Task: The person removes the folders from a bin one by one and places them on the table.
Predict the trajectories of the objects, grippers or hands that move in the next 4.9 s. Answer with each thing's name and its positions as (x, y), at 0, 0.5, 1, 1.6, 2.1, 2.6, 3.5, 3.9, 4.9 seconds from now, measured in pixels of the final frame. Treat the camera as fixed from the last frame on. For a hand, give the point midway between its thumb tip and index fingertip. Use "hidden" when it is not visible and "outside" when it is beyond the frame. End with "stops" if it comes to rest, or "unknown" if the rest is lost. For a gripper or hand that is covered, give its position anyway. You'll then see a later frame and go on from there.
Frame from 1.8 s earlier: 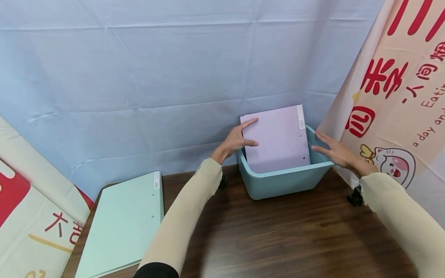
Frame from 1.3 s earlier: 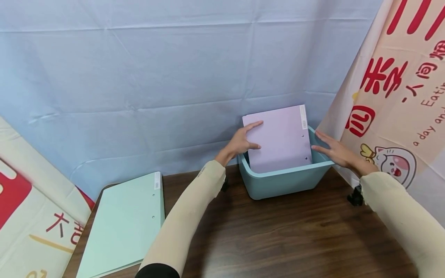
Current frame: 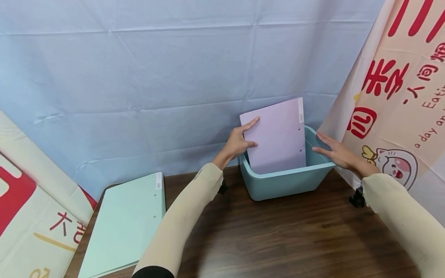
purple folder: (275, 139) (277, 133) (272, 129) (268, 120) (262, 111) (252, 104) (234, 98) (222, 99) (186, 121)
left hand: (264, 132) (259, 126) (253, 123) (246, 117) (238, 111) (224, 108) (200, 104) (187, 105) (150, 121)

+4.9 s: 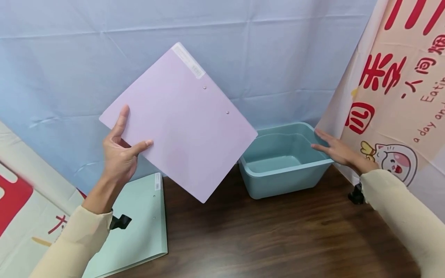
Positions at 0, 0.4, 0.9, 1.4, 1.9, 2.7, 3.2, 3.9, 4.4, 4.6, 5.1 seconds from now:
purple folder: (181, 124) (168, 135) (159, 155) (173, 178) (187, 189) (200, 193) (208, 198) (210, 205) stops
left hand: (144, 126) (131, 136) (124, 149) (140, 160) (160, 164) (179, 165) (186, 170) (191, 179) (191, 182) stops

